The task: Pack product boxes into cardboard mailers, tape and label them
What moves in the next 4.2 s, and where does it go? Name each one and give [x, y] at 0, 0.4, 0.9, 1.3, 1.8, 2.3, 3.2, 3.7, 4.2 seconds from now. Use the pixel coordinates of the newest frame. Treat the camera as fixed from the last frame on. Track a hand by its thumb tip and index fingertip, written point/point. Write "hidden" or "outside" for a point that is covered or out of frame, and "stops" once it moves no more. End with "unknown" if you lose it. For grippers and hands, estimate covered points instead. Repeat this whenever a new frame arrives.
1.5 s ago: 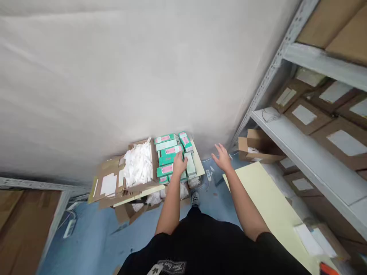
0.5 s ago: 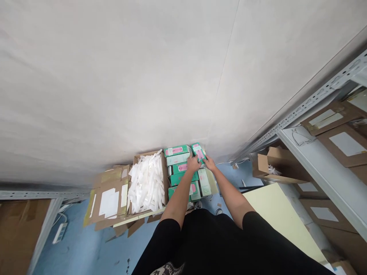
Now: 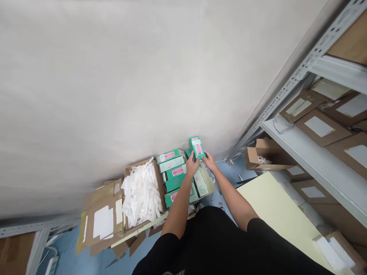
small green and pink product box: [197, 148] [226, 149] [307, 201] [309, 223] [296, 216] [296, 215] [296, 215] [298, 217] [306, 220]
white tumbler: hidden hidden hidden hidden hidden hidden [299, 215] [300, 216] [308, 217]
left hand: [199, 157]/[194, 150] [225, 159]/[222, 150] [301, 214]/[300, 198] [309, 221]/[309, 211] [296, 220]/[302, 210] [308, 214]/[300, 211] [296, 213]/[303, 212] [291, 218]/[302, 213] [298, 222]/[306, 215]
right hand: [201, 157]/[201, 150] [230, 161]/[230, 152] [308, 217]/[309, 207] [319, 228]/[317, 222] [294, 221]/[303, 216] [291, 220]/[302, 217] [302, 220]/[307, 218] unknown

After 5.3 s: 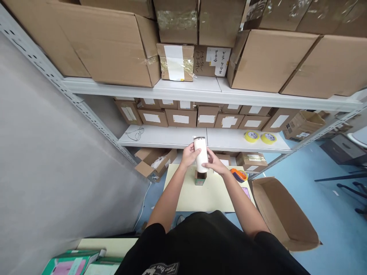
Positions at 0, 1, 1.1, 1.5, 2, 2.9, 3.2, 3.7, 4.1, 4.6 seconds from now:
white tumbler: [201, 154] [207, 153] [208, 152] [207, 152] [206, 153] [200, 168] [202, 175] [200, 174] hidden hidden
left hand: [203, 149]/[201, 144] [212, 149]/[208, 144] [213, 150]/[208, 143] [212, 149]/[207, 142] [210, 149]/[203, 138] [203, 170]/[201, 162] [203, 179]/[202, 171] [197, 173]/[196, 170] [199, 174]/[199, 168] [197, 179]/[199, 173]
right hand: [202, 162]/[205, 145] [206, 163]/[215, 147] [206, 163]/[217, 146] [205, 163]/[217, 146] [204, 163]/[215, 147] [206, 174]/[206, 177] [206, 174]/[206, 177] [205, 174]/[206, 177] [201, 177]/[202, 174] [203, 176]/[205, 175]

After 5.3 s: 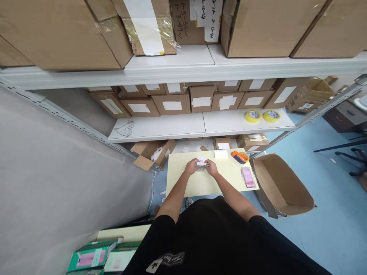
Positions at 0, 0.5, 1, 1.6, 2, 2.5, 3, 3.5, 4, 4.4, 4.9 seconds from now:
small green and pink product box: [201, 165] [201, 165] [179, 158] [175, 157] [174, 152] [176, 156] stops
left hand: [198, 166]/[200, 163] [200, 164]/[198, 159] [176, 157]/[176, 154] [167, 154]/[166, 150] [174, 148]/[172, 142] [185, 149]/[180, 141] [179, 155]/[171, 148] [161, 169]/[153, 163] [132, 199]/[122, 193] [106, 228]/[92, 226] outside
right hand: [204, 166]/[204, 164] [203, 163]/[203, 162] [178, 156]/[178, 155] [176, 154]/[178, 152] [194, 148]/[195, 145] [212, 144]/[212, 138] [203, 146]/[201, 139] [187, 157]/[186, 147] [164, 178]/[163, 163] [137, 195]/[133, 180] [97, 260]/[83, 249]

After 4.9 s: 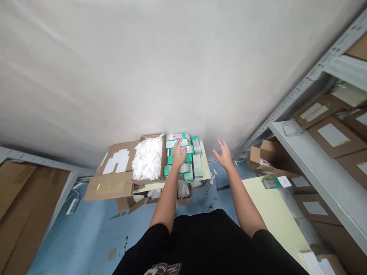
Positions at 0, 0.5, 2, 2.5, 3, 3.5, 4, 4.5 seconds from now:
brown cardboard mailer with white patches: [114, 170] [114, 170] [86, 173] [73, 165] [111, 151] [172, 153] [260, 203] [275, 223]
left hand: [186, 147]/[183, 139] [120, 159]/[118, 154] [50, 190]/[56, 185] [28, 189]/[38, 177] [71, 160]/[82, 146] [138, 153]/[145, 139] [234, 185]/[240, 168] [274, 210]/[274, 205]
right hand: [214, 151]/[217, 140] [149, 156]/[152, 145] [107, 167]/[114, 164] [101, 157]/[110, 149] [137, 150]/[146, 141] [203, 170]/[209, 159] [300, 251]/[304, 239] unknown

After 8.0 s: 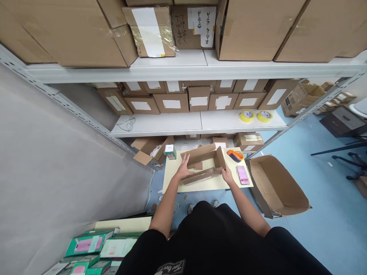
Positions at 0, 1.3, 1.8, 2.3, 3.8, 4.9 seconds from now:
brown cardboard mailer with white patches: [202, 164] [198, 167] [200, 171] [200, 172] [199, 168] [200, 165]
left hand: [196, 174]/[190, 154] [184, 156]/[181, 157] [184, 158]/[183, 163] [180, 167]/[179, 171] [189, 173]/[186, 166] [187, 164]/[181, 162]
right hand: [220, 168]/[219, 161] [216, 176]/[215, 167] [218, 181]/[215, 169] [215, 179]/[216, 166] [214, 170]/[219, 160] [239, 150]/[241, 145]

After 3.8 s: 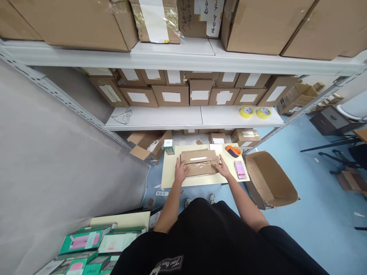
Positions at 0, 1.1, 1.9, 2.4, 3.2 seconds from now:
orange and blue tape dispenser: [233, 151] [234, 147] [232, 150] [215, 154] [206, 162]
left hand: [189, 167]/[185, 161] [187, 159]/[180, 157] [184, 162]/[177, 160] [184, 162]/[181, 160] [199, 153]/[200, 156]
right hand: [214, 165]/[219, 155] [238, 146]/[240, 140] [230, 151]/[233, 150] [216, 156]/[216, 152] [206, 166]/[206, 163]

